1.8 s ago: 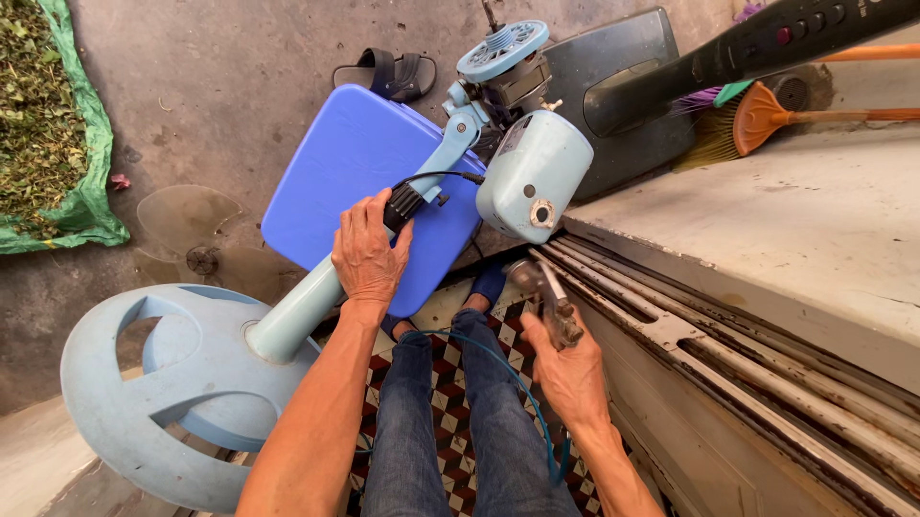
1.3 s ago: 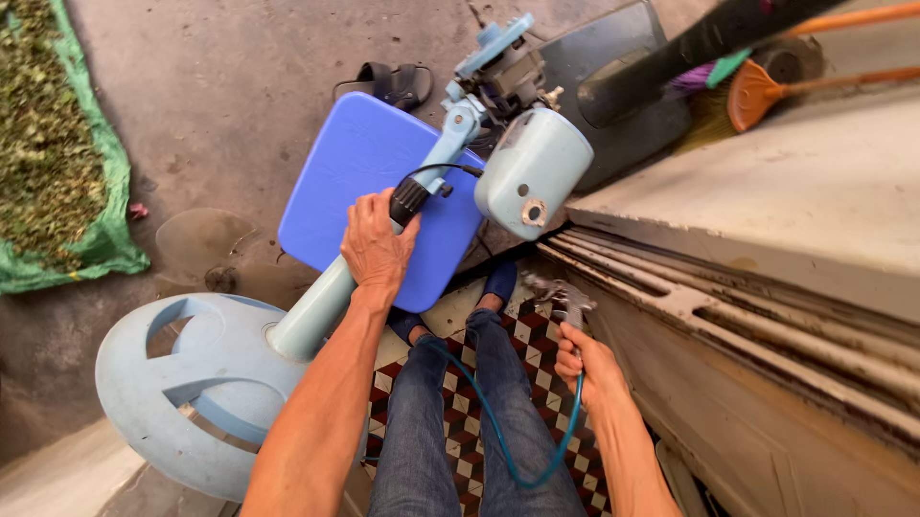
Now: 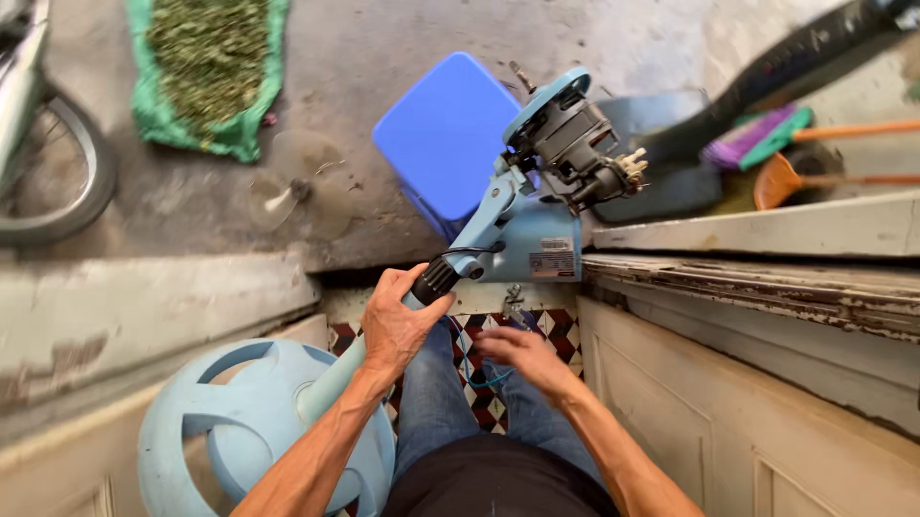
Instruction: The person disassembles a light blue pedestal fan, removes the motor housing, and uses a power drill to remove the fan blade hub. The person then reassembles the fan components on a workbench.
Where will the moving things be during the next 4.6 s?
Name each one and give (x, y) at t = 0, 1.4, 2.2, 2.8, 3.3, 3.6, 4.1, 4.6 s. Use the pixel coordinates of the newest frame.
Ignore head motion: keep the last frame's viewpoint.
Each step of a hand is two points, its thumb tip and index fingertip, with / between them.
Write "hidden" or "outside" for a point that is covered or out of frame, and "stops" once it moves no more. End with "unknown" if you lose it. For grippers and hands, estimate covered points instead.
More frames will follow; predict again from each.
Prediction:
light blue pedestal fan: (410, 304) outside outside outside outside outside outside outside
light blue motor housing: (535, 241) outside outside outside outside outside outside outside
blue plastic stool: (448, 141) (448, 141) (448, 141) (448, 141) (461, 144) (459, 98) (369, 241) outside
left hand: (449, 295)/(428, 263) outside outside outside outside unknown
right hand: (488, 343)/(483, 337) outside outside (521, 292)/(518, 294) (496, 165)/(506, 188) (479, 71)/(461, 78) (415, 220)/(393, 219) outside

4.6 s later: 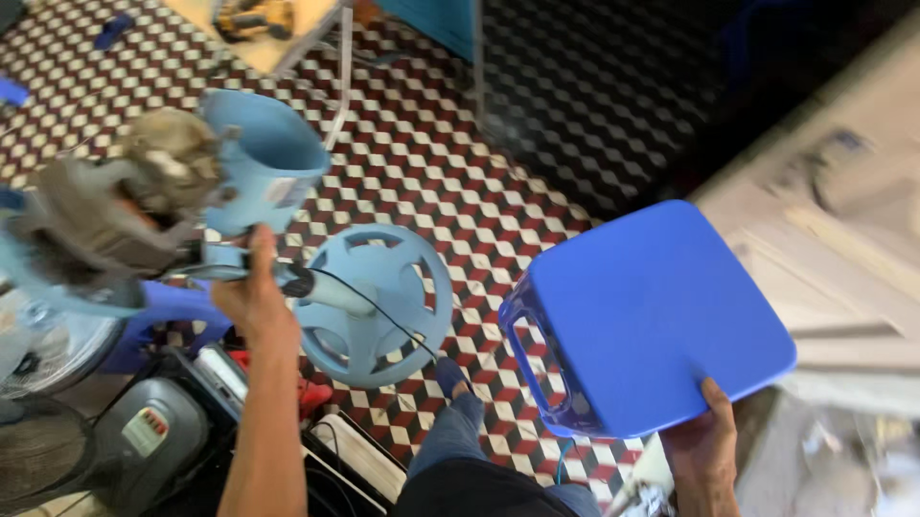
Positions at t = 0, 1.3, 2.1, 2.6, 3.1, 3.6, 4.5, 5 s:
light blue pedestal fan: (295, 280) (214, 137) outside outside outside outside outside outside
light blue motor housing: (262, 158) (174, 95) outside outside outside outside outside outside
blue plastic stool: (647, 323) (393, 66) stops
left hand: (263, 236)/(253, 234) (187, 122)/(187, 128) outside outside outside outside outside outside
right hand: (710, 383)/(689, 358) (422, 85)/(429, 84) (191, 113)/(187, 91) (124, 109)/(130, 108) (156, 77)/(164, 81) outside outside outside

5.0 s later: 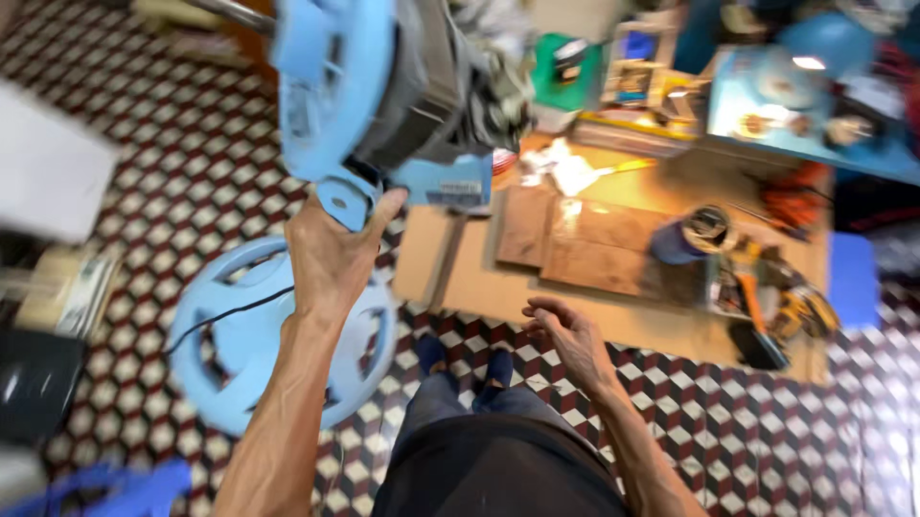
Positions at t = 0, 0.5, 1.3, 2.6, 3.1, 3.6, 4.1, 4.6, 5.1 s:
light blue pedestal fan: (323, 230) (503, 194) (557, 202) (564, 197) (552, 207) (556, 209) (558, 206) (561, 198) (569, 190)
light blue motor housing: (443, 175) (653, 218) (670, 248) (673, 233) (649, 248) (658, 249) (670, 260) (677, 243) (677, 243)
left hand: (402, 196)/(373, 204) (617, 208)/(592, 189) (642, 243)/(614, 223) (649, 215)/(636, 195) (639, 223)/(628, 208) (643, 223)/(637, 205) (645, 218)/(638, 203) (644, 215)/(637, 200) (657, 209)/(652, 202)
right hand: (546, 310)/(534, 302) (721, 316)/(712, 305) (758, 283)/(745, 280) (695, 303)/(687, 299) (613, 280)/(615, 276) (647, 289)/(640, 295) (679, 298)/(670, 303) (675, 301)/(667, 299) (698, 312)/(690, 307)

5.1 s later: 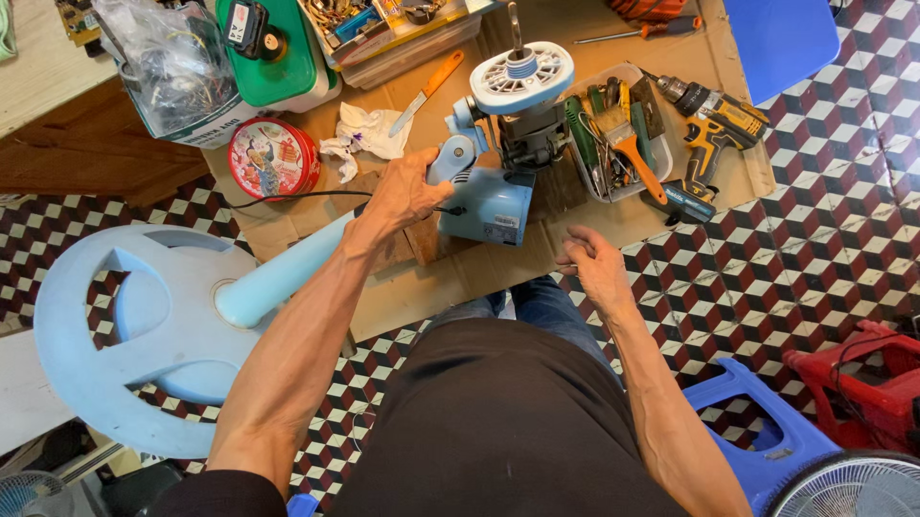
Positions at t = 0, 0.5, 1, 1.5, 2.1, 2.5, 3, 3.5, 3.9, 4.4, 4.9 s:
light blue pedestal fan: (338, 234) (331, 226) (339, 214) (345, 208) (376, 201) (386, 189) (379, 208) (403, 241) (412, 260) (429, 263) (432, 253)
yellow and black cordless drill: (714, 132) (714, 132) (714, 132) (714, 132) (714, 132) (714, 132) (719, 127) (831, 136) (886, 153) (831, 147) (809, 169)
left hand: (448, 185)/(447, 167) (446, 174)/(438, 162) (448, 169)/(438, 152) (461, 166)/(438, 135) (477, 129)/(444, 149) (479, 133)/(465, 148) (488, 152)/(471, 149) (507, 175)/(473, 171) (518, 186)/(484, 177) (529, 198)/(498, 184) (541, 198)/(485, 121)
right hand: (571, 244)/(569, 230) (553, 242)/(551, 230) (556, 255)/(555, 244) (568, 273)/(568, 263) (688, 174)/(658, 172) (727, 164)/(723, 171) (690, 154)/(701, 154) (779, 160)/(814, 138) (853, 162)/(885, 112) (756, 175)/(756, 163) (740, 191)/(739, 177)

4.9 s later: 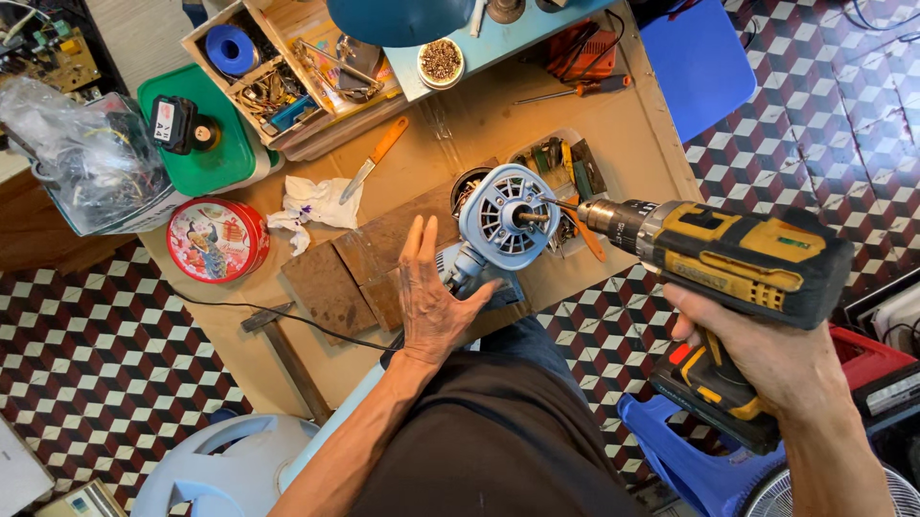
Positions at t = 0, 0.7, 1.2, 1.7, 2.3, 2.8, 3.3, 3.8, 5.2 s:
yellow and black cordless drill: (733, 284) (717, 279) (716, 276) (723, 226) (722, 234) (727, 236) (725, 243) (740, 252) (686, 313)
left hand: (496, 282)/(433, 220) (526, 274)/(459, 196) (529, 274)/(458, 194) (528, 268)/(471, 189) (530, 268)/(474, 190) (511, 206)/(524, 184) (533, 194)/(539, 198) (533, 197)/(542, 196) (544, 198)/(540, 192)
right hand: (677, 291)/(675, 274) (667, 290)/(666, 271) (667, 291)/(665, 272) (670, 264)/(685, 253) (664, 262)/(665, 259) (665, 264)/(667, 262) (666, 267)/(666, 257) (679, 269)/(675, 247) (635, 333)/(631, 316)

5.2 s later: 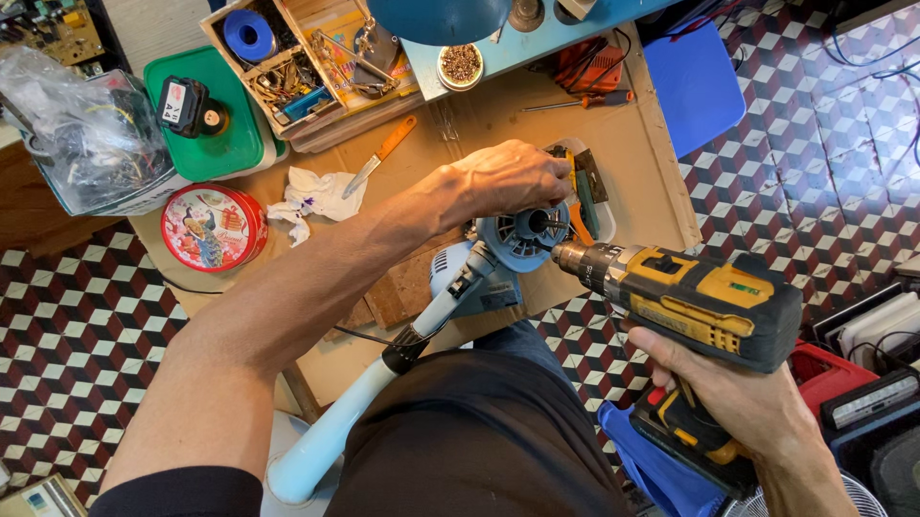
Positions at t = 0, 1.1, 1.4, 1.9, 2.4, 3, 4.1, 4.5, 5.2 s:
yellow and black cordless drill: (697, 319) (692, 316) (709, 322) (694, 323) (693, 323) (687, 288) (695, 319) (707, 323) (719, 320)
left hand: (555, 204)/(551, 198) (550, 207)/(553, 196) (551, 204)/(552, 195) (550, 204)/(548, 202) (545, 203)/(552, 197) (548, 203)/(549, 193) (521, 250)/(514, 237) stops
right hand: (644, 337)/(639, 321) (644, 333)/(641, 320) (659, 340)/(652, 324) (646, 339)/(639, 320) (643, 337)/(638, 324) (633, 316)/(634, 299) (639, 331)/(639, 324) (651, 336)/(648, 322) (662, 325)/(655, 306)

